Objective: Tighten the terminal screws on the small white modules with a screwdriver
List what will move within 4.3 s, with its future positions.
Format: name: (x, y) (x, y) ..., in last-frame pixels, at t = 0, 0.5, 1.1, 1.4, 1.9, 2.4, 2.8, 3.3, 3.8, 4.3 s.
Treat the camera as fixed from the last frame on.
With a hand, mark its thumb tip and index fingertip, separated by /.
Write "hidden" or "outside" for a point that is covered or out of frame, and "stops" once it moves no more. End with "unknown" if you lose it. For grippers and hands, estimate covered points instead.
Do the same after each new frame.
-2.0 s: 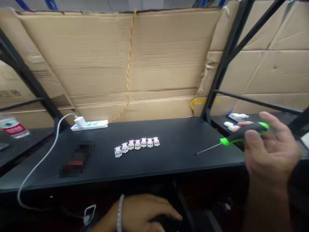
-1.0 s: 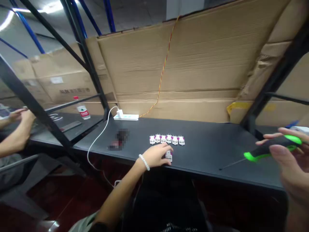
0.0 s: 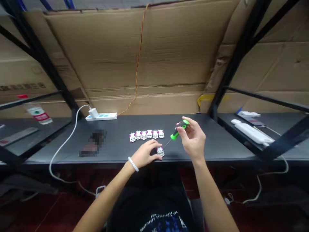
green and black screwdriver: (176, 134) (176, 136) (172, 136) (169, 136) (171, 135) (171, 135) (171, 134) (171, 134) (175, 132) (170, 134)
right hand: (178, 127)/(182, 119) (177, 129)/(181, 120) (170, 133)/(172, 121) (171, 132)/(171, 120) (172, 130)/(174, 121) (172, 130)/(174, 120) (172, 131)/(174, 119) (173, 131)/(172, 117) (174, 128)/(176, 115) (172, 131)/(174, 118)

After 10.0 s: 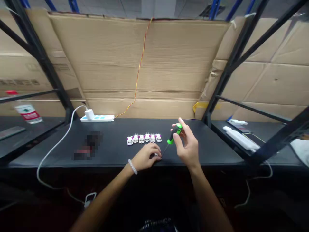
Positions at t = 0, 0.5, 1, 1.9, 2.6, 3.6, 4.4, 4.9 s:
green and black screwdriver: (172, 139) (178, 136) (183, 135) (175, 136) (165, 139) (165, 139) (160, 141) (161, 142)
left hand: (161, 158)/(161, 160) (157, 154)/(156, 157) (158, 150)/(156, 153) (152, 156)/(158, 152) (154, 158)/(156, 154) stops
right hand: (175, 134)/(179, 119) (181, 133)/(185, 118) (186, 131)/(190, 116) (177, 132)/(181, 120) (165, 137)/(169, 125) (166, 137)/(169, 123) (164, 139)/(163, 127) (164, 138)/(165, 126)

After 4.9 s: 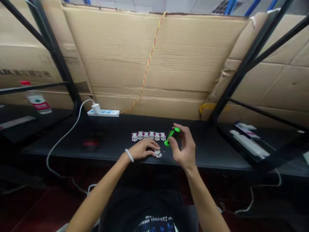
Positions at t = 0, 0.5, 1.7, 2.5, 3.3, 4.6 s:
right hand: (171, 137)/(173, 125) (173, 136)/(177, 121) (175, 135)/(180, 119) (176, 136)/(176, 120) (175, 135)/(178, 120) (174, 138)/(175, 124)

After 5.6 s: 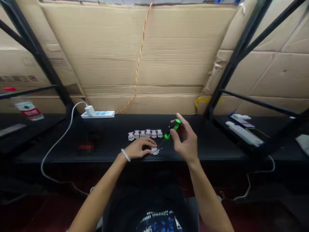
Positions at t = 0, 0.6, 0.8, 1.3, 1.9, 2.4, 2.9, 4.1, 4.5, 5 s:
green and black screwdriver: (169, 133) (173, 131) (175, 131) (187, 127) (192, 128) (191, 128) (192, 128) (193, 128) (194, 128) (178, 133)
small white and pink module: (155, 151) (153, 149) (154, 150) hidden hidden hidden hidden (123, 137) stops
small white and pink module: (131, 136) (131, 136) (131, 136) (131, 136) (131, 136) (131, 136) (131, 136) (131, 136) (130, 137) (157, 149)
left hand: (154, 153)/(157, 148) (157, 154)/(159, 152) (157, 154)/(161, 152) (158, 153)/(164, 151) (151, 154)/(156, 154) (120, 144)/(122, 145) (123, 139)/(124, 139) (125, 140)/(127, 136) (132, 142)/(134, 139) (158, 155)/(160, 149)
right hand: (171, 130)/(176, 115) (171, 126)/(179, 119) (173, 125)/(181, 119) (187, 122)/(196, 115) (192, 121)/(201, 114) (191, 121)/(200, 114) (191, 121)/(201, 114) (192, 122)/(201, 114) (193, 122)/(202, 114) (179, 128)/(182, 117)

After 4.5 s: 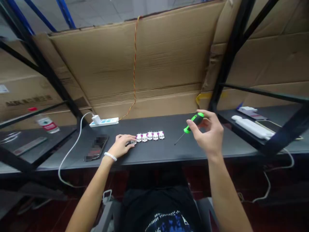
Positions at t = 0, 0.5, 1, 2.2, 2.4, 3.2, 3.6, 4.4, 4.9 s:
green and black screwdriver: (190, 127) (174, 133) (171, 135) (168, 135) (168, 136) (170, 137) (168, 134) stops
small white and pink module: (133, 140) (159, 151) stops
left hand: (135, 145)/(137, 142) (160, 156)/(162, 150) (162, 157)/(165, 150) stops
right hand: (188, 121)/(196, 112) (174, 129)/(177, 118) (170, 131)/(173, 120) (171, 131)/(170, 120) (169, 132)/(170, 121) (171, 131)/(171, 121) (172, 130)/(171, 118) stops

